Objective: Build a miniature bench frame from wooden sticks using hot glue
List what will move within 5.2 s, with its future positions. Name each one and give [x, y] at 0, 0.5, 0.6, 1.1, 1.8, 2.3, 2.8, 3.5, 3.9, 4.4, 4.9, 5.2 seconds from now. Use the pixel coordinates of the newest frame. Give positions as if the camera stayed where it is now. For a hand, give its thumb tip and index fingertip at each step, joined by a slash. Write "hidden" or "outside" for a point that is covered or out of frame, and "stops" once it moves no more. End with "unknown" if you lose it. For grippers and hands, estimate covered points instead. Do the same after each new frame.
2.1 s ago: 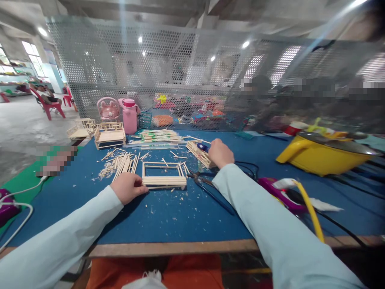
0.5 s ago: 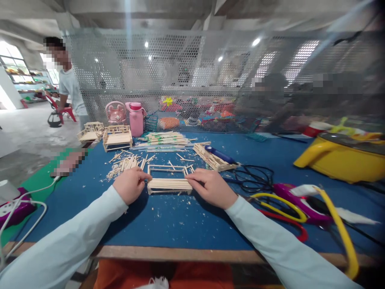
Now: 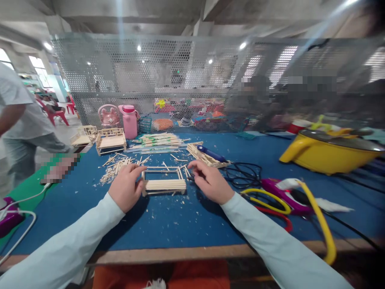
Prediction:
left hand: [143, 180]/[148, 170] [160, 189]/[168, 185] [155, 183]/[160, 177] [142, 190]/[140, 184] [143, 188]/[144, 192] [149, 187]/[147, 179] [160, 186]/[164, 178] [132, 181]/[138, 172] [131, 177]/[138, 168] [127, 167]/[130, 160] [128, 167]/[130, 156] [141, 178]/[136, 161]
right hand: [196, 177]/[186, 170] [179, 188]/[175, 180] [180, 188]/[176, 176] [181, 188]/[181, 181] [182, 188]/[180, 185] [179, 191]/[179, 172] [168, 189]/[162, 181] [171, 197]/[164, 175] [179, 189]/[169, 174] [175, 166]/[177, 153] [181, 165]/[179, 163] [175, 189]/[172, 161]

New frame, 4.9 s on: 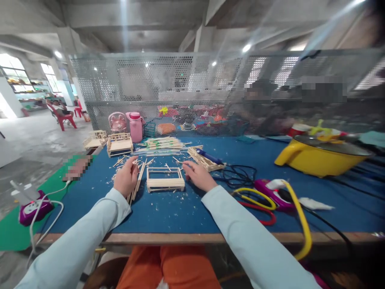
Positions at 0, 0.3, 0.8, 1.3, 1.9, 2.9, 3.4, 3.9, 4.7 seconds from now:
wooden stick bench frame: [165, 179] [164, 178] [166, 148] [165, 151] [164, 157] [167, 175] stops
left hand: [136, 166]/[138, 158] [147, 177]/[143, 162] [150, 156]/[137, 140] [148, 160]/[142, 149] [146, 162]/[149, 157] [130, 156]/[130, 158] [136, 165]/[138, 167] [144, 177]/[139, 177] [142, 155]/[136, 155]
right hand: [182, 166]/[180, 164] [176, 186]/[174, 162] [176, 162]/[180, 152] [177, 167]/[181, 158] [177, 170]/[180, 159] [178, 183]/[180, 167] [179, 187]/[179, 166] [181, 186]/[180, 164] [181, 165]/[181, 162]

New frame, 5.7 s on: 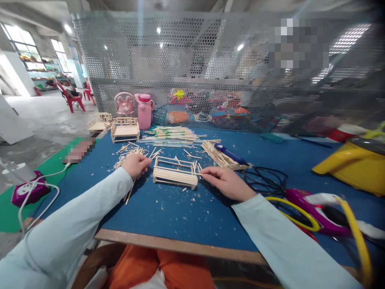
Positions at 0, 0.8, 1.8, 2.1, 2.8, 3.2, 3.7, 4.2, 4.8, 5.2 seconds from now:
long thin wooden stick: [175, 168] [177, 172] [178, 173] [177, 173] [189, 175] [188, 175] [186, 175] [186, 173] [186, 171] [189, 170]
left hand: [151, 162]/[149, 166] [156, 167]/[153, 159] [159, 169]/[152, 160] [153, 168]/[151, 160] [182, 183]/[186, 172] [180, 182]/[186, 172] [182, 183]/[186, 172] [191, 179]/[191, 164] [180, 173]/[181, 177] [183, 172]/[183, 175]
right hand: [202, 175]/[198, 177] [203, 177]/[200, 181] [194, 186]/[191, 177] [193, 186]/[189, 178] [206, 180]/[199, 165] [201, 187]/[193, 177] [199, 176]/[195, 178] [201, 171]/[197, 171] [210, 173]/[207, 168] [217, 189]/[219, 194]

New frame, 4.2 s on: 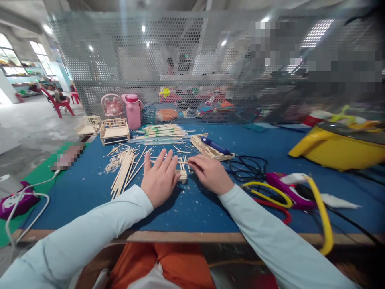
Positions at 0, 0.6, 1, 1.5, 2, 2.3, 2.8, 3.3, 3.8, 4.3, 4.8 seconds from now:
dark-handled cutting pliers: hidden hidden [203, 173] [210, 155] [220, 163] [202, 156] [183, 165] [183, 165] [183, 175] [192, 171] [210, 174]
long thin wooden stick: [175, 167] [174, 165] [176, 164] [191, 185] [195, 187] [163, 149] [165, 151] [168, 156] [169, 160] [175, 159] [164, 158]
left hand: [178, 172]/[179, 159] [169, 168]/[170, 172] [170, 166]/[171, 170] [181, 181]/[184, 184] [186, 185]/[189, 195] [161, 151]/[163, 163] [163, 154]/[165, 167] [165, 158]/[168, 169] [170, 165]/[168, 180] [183, 166]/[177, 181] [167, 167]/[176, 159]
right hand: [188, 164]/[184, 165] [195, 165]/[192, 161] [204, 180]/[207, 184] [222, 168]/[223, 174] [189, 190]/[175, 180] [208, 173]/[192, 153] [198, 178]/[182, 163] [194, 178]/[182, 166] [195, 183]/[184, 173] [200, 179]/[193, 175] [204, 178]/[218, 167]

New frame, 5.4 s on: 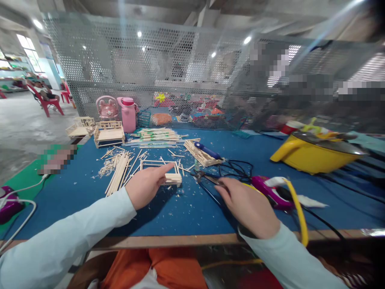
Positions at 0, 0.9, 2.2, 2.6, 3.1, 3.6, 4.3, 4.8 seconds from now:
wooden stick bench frame: [161, 173] [161, 173] [162, 172] [163, 171] [165, 170] [171, 162] [161, 165] [161, 164]
left hand: [163, 177]/[174, 166] [140, 167]/[139, 162] [142, 171]/[138, 163] [167, 182]/[171, 171] [164, 177]/[169, 168] [167, 162]/[171, 164] [128, 140]/[131, 135] [144, 162]/[144, 157]
right hand: [217, 185]/[216, 183] [175, 170]/[173, 174] [177, 182]/[175, 174] [176, 182]/[174, 174] [179, 183]/[173, 172] [179, 166]/[173, 156] [177, 163]/[170, 161] [178, 162]/[171, 160]

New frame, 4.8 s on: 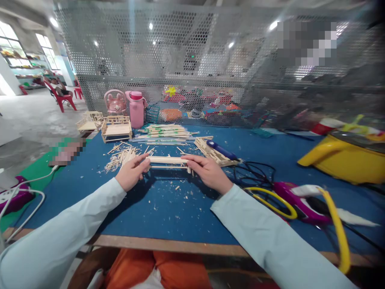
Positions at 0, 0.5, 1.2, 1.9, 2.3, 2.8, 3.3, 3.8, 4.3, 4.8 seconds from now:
wooden stick bench frame: [169, 163] [170, 152] [168, 174] stops
left hand: [150, 160]/[150, 155] [152, 167]/[149, 145] [150, 170]/[150, 171] [148, 167]/[145, 162] [144, 166]/[146, 165] [147, 167]/[148, 165] [149, 170]/[147, 164] stops
right hand: [187, 161]/[180, 159] [195, 167]/[186, 159] [187, 173]/[181, 174] [188, 174]/[181, 177] [187, 174]/[181, 175] [186, 174]/[180, 176] [186, 190]/[180, 175] [187, 184]/[186, 178] stops

